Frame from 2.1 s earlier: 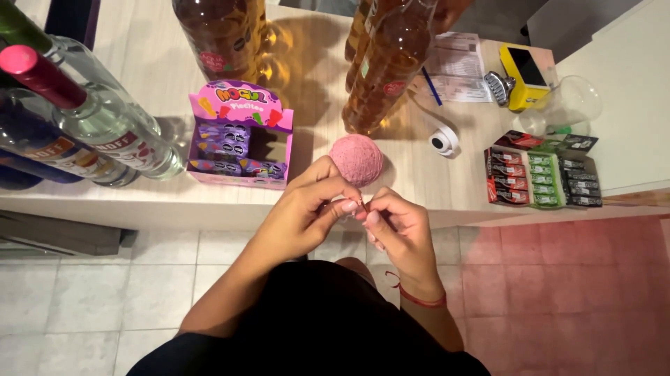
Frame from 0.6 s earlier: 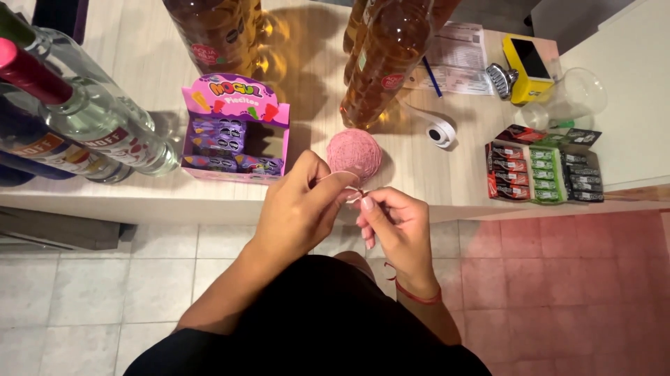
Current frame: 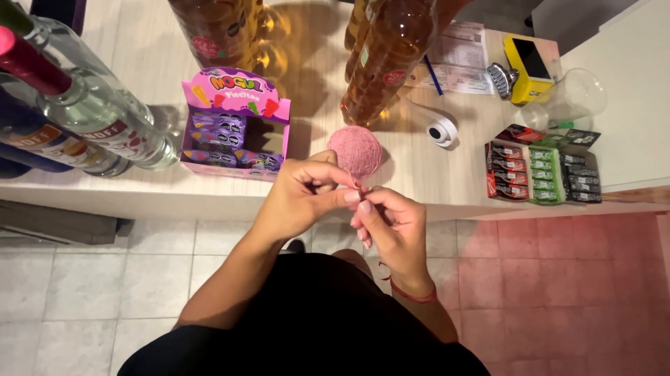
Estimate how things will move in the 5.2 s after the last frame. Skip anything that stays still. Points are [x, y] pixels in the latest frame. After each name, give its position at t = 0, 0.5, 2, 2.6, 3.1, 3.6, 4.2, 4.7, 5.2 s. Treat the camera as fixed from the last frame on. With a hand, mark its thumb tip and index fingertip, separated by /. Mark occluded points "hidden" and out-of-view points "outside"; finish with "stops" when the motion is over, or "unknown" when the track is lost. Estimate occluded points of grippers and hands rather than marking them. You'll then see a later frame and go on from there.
pink yarn strand with crochet stitches: [357, 190] [352, 193] [348, 194] [346, 207] [354, 194] [353, 190] [356, 189] [352, 192] [356, 196]
left hand: [362, 203]/[361, 190] [354, 193]/[350, 189] [348, 183]/[352, 194] [352, 196]/[351, 213] [354, 187]/[361, 193] [351, 186]/[360, 183] [357, 199]/[360, 183] [359, 204]/[358, 191] [354, 210]/[361, 188]
right hand: [362, 200]/[355, 215] [366, 195]/[363, 190] [403, 196]/[363, 189] [374, 206]/[354, 204] [364, 203]/[352, 212] [365, 200]/[354, 208] [364, 199]/[353, 207] [360, 200]/[348, 209] [368, 199]/[357, 207]

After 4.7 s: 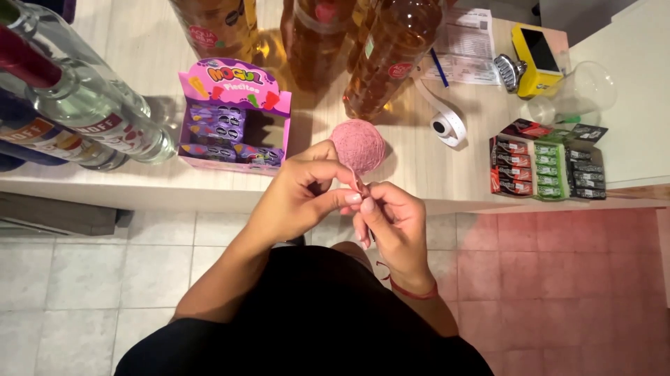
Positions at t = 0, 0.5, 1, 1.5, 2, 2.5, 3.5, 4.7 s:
thin metal crochet hook: [363, 193] [368, 197] [367, 200] [364, 192] [366, 193] [370, 197] [366, 202] [367, 208]
pink yarn strand with crochet stitches: [357, 189] [361, 193] [359, 192] [356, 190] [357, 190] [356, 196] [356, 210] [355, 212]
left hand: [364, 202]/[364, 188] [359, 208]/[367, 185] [367, 201]/[364, 198] [360, 192]/[361, 195] [358, 193]/[358, 195] [359, 195]/[358, 196] [365, 206]/[363, 212] [362, 211]/[359, 222]
right hand: [365, 197]/[353, 205] [373, 196]/[362, 203] [371, 196]/[360, 204] [371, 192]/[362, 194] [375, 193]/[368, 194] [381, 197]/[373, 196] [403, 201]/[369, 196] [394, 208]/[366, 202]

